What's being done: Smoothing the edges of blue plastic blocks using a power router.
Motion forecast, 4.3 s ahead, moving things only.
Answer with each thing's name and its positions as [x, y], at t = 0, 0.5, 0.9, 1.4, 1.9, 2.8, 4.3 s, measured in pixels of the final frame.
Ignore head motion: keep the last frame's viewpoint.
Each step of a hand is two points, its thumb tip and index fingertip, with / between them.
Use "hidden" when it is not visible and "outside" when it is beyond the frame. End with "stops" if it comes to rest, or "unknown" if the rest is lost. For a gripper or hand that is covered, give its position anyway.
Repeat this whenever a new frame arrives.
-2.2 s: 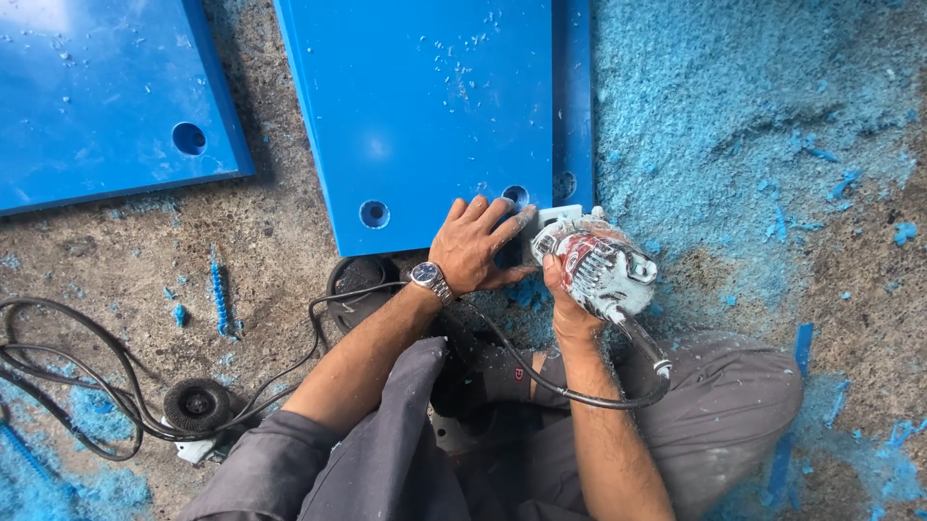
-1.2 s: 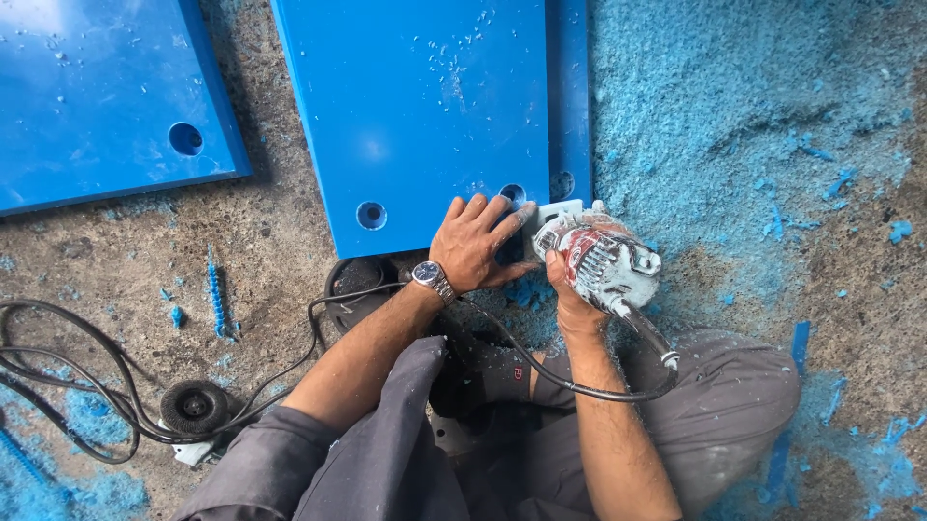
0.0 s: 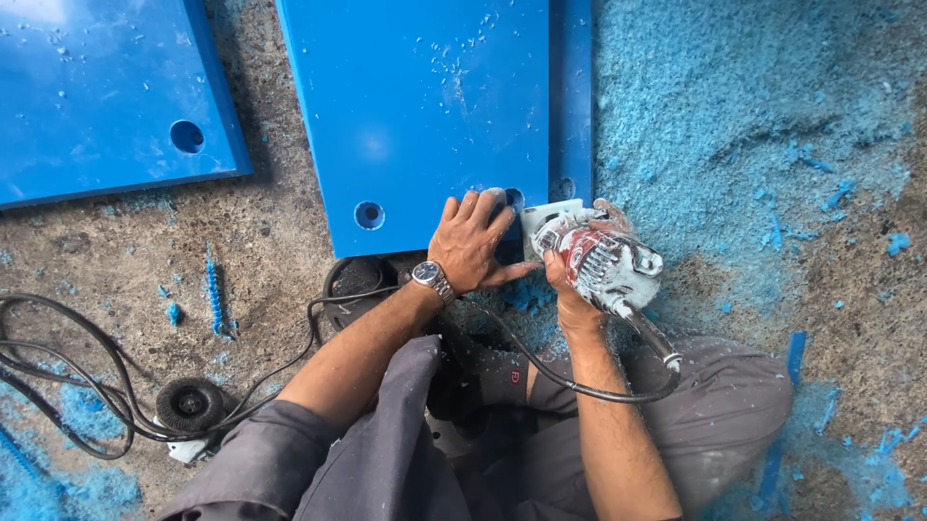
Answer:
white and red corded power router: [600, 262] [595, 259] [596, 254] [597, 249] [597, 242] [597, 228] [600, 192]
left hand: [536, 272]/[509, 207] [532, 268]/[498, 223] stops
right hand: [544, 258]/[598, 222] [538, 255]/[594, 221] [540, 248]/[601, 217] [542, 245]/[602, 211] [541, 241]/[604, 202] [540, 227]/[602, 184] [542, 197]/[604, 154]

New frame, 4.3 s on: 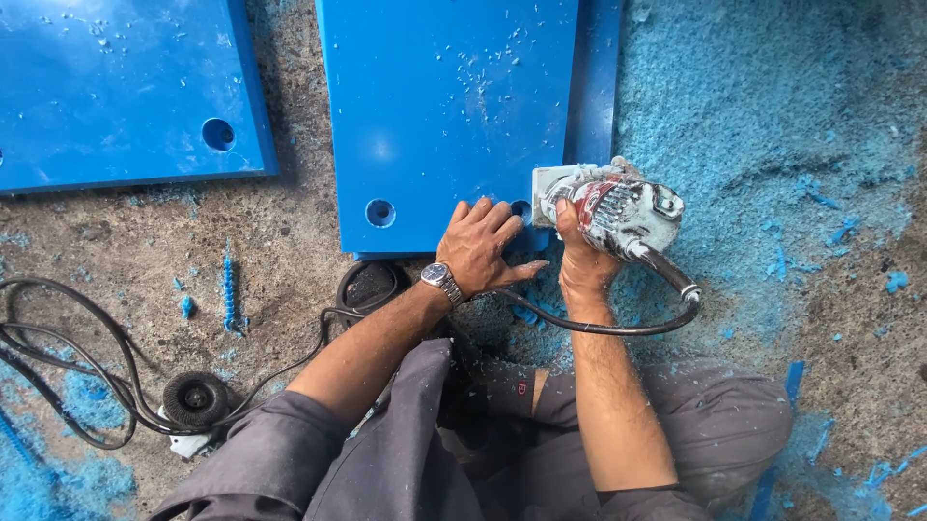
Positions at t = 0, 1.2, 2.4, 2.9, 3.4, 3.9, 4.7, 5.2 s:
white and red corded power router: [614, 207] [618, 183] [622, 158] [624, 148] [627, 138] [630, 126] [635, 106] [638, 98]
right hand: [558, 209]/[620, 172] [563, 182]/[629, 149] [567, 159]/[634, 124] [567, 149]/[633, 115] [568, 141]/[636, 107] [571, 129]/[641, 94] [575, 112]/[647, 77] [577, 104]/[651, 66]

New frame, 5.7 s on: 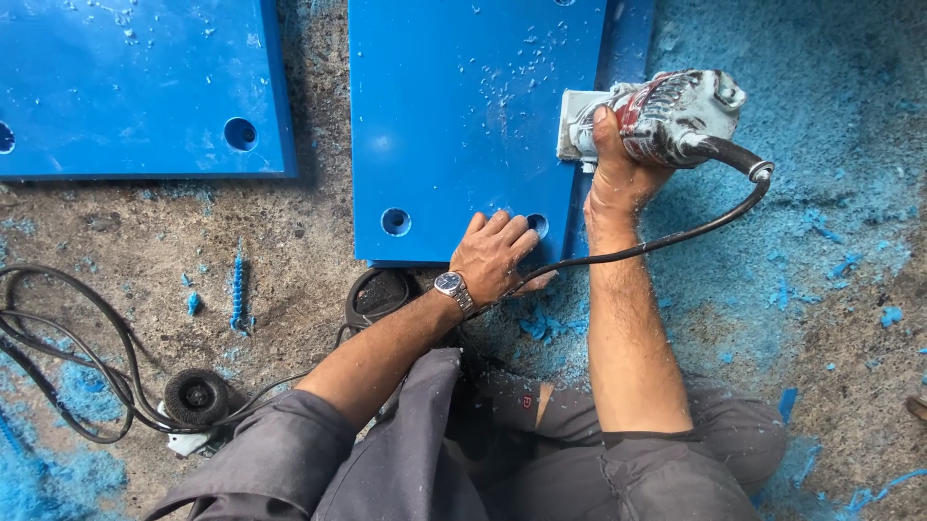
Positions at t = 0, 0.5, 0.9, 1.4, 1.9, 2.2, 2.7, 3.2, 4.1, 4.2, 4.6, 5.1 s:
white and red corded power router: [658, 119] [665, 108] [671, 100] [676, 91] [681, 77] [685, 70] [689, 58] [695, 47] [704, 22] [706, 17] [709, 13] [652, 129]
blue plastic block with four holes: [475, 107] [475, 107] [475, 107] [475, 107] [475, 107] [475, 107] [475, 107] [475, 107] [475, 107] [475, 107] [475, 107] [460, 178]
left hand: [549, 281]/[528, 242] [549, 283]/[532, 239] [552, 281]/[533, 239] [552, 281]/[534, 242] [551, 281]/[536, 243] [553, 278]/[538, 242] [554, 278]/[539, 243] [555, 278]/[539, 244] [551, 276]/[538, 242] [552, 275]/[538, 243] [546, 274]/[541, 243] [514, 326]/[515, 304]
right hand: [599, 121]/[674, 92] [606, 111]/[672, 82] [612, 103]/[680, 81] [615, 96]/[686, 71] [618, 84]/[687, 61] [619, 78]/[686, 55] [621, 71]/[698, 43] [626, 58]/[685, 30] [637, 35]/[698, 6] [637, 32]/[698, 2] [639, 24]/outside [597, 127]/[668, 102]

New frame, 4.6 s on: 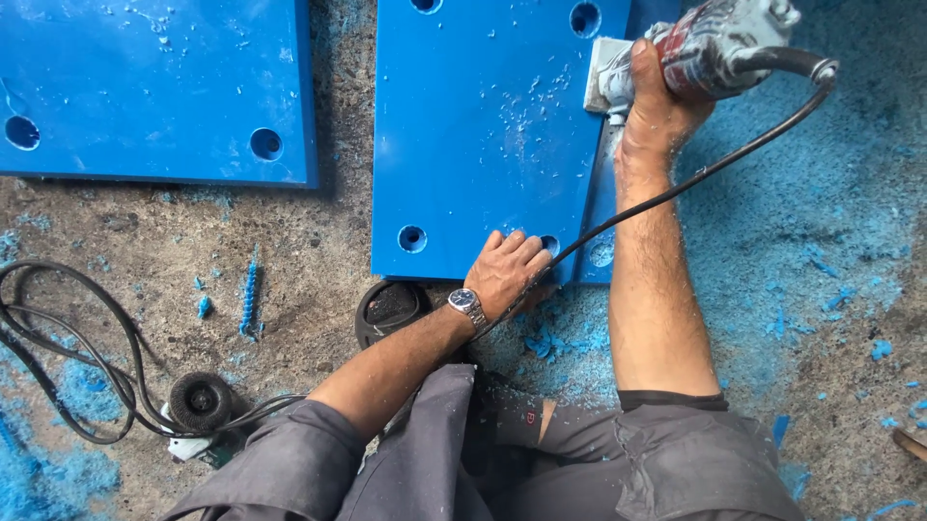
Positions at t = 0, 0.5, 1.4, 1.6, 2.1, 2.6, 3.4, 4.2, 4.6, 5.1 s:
white and red corded power router: [701, 52] [649, 154] [651, 150] [655, 143] [662, 137] [668, 135] [678, 118] [690, 102] [693, 92] [698, 84]
blue plastic block with four holes: [491, 132] [469, 193] [476, 186] stops
left hand: [547, 289]/[543, 259] [515, 339]/[516, 317] [514, 164]/[534, 35] [523, 159]/[537, 27] [525, 154]/[540, 21] [526, 155]/[543, 22] [533, 154]/[545, 19] stops
right hand: [637, 59]/[679, 40] [598, 151]/[664, 130] [600, 143]/[655, 124] [600, 136]/[658, 115] [607, 133]/[670, 109] [612, 129]/[673, 109] [620, 115]/[683, 95] [626, 101]/[690, 79] [630, 93]/[693, 73] [633, 86]/[690, 66]

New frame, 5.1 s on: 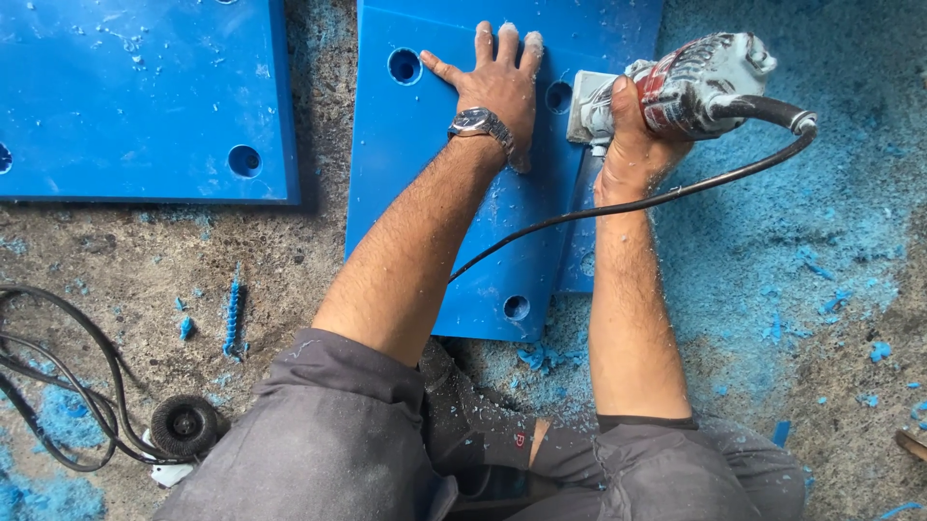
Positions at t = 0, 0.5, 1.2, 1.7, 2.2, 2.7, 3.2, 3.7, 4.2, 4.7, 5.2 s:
white and red corded power router: [679, 93] [685, 80] [689, 66] [690, 57] [694, 50] [693, 44] [693, 38] [695, 33] [715, 183] [713, 339] [662, 373]
left hand: [522, 159]/[534, 32] [524, 162]/[534, 34] [523, 164]/[535, 35] [525, 167]/[536, 36] [526, 166]/[537, 37] [527, 166]/[538, 37] [529, 166]/[538, 38] [529, 168]/[539, 40] [528, 181]/[550, 90] [582, 246]/[602, 196] [528, 308]/[546, 275]
right hand: [617, 96]/[672, 76] [621, 84]/[673, 66] [625, 73]/[672, 55] [626, 63]/[667, 47] [629, 56]/[673, 38] [632, 49]/[686, 24] [633, 46]/[689, 19] [641, 39]/[699, 15] [659, 175]/[747, 147] [664, 323]/[732, 304] [615, 364]/[669, 338]

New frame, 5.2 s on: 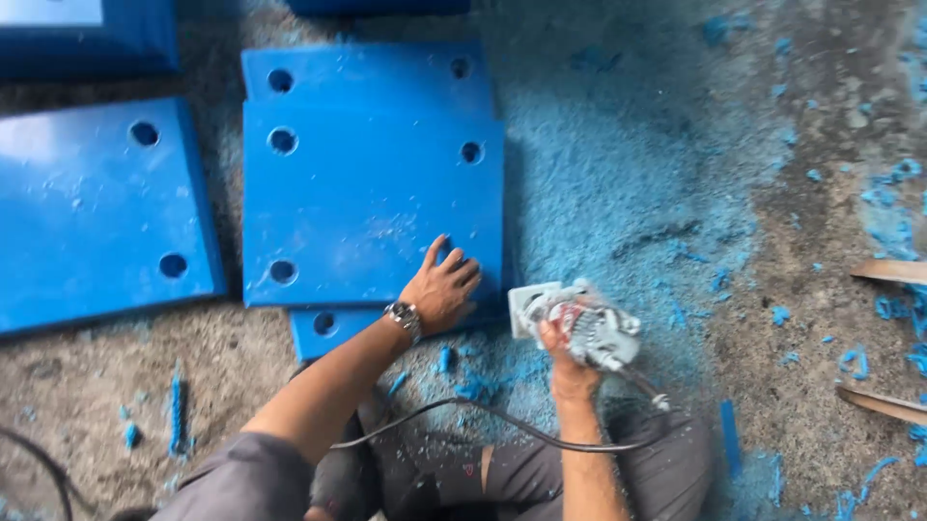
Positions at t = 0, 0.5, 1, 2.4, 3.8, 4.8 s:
white and red corded power router: [582, 324] [543, 324] [570, 322] [548, 326] [551, 321] [547, 313]
blue plastic block with four holes: [374, 207] [373, 218] [386, 219] [392, 217] [383, 216] [383, 216]
left hand: [469, 309]/[476, 276] [359, 365]/[377, 333] [475, 312]/[479, 276] [485, 347]/[492, 288] [493, 339]/[482, 275] [490, 334]/[471, 288]
right hand: [542, 327]/[581, 295] [510, 332]/[530, 313] [533, 328]/[572, 296] [508, 328]/[542, 305] [510, 323]/[546, 296] [507, 315]/[545, 289]

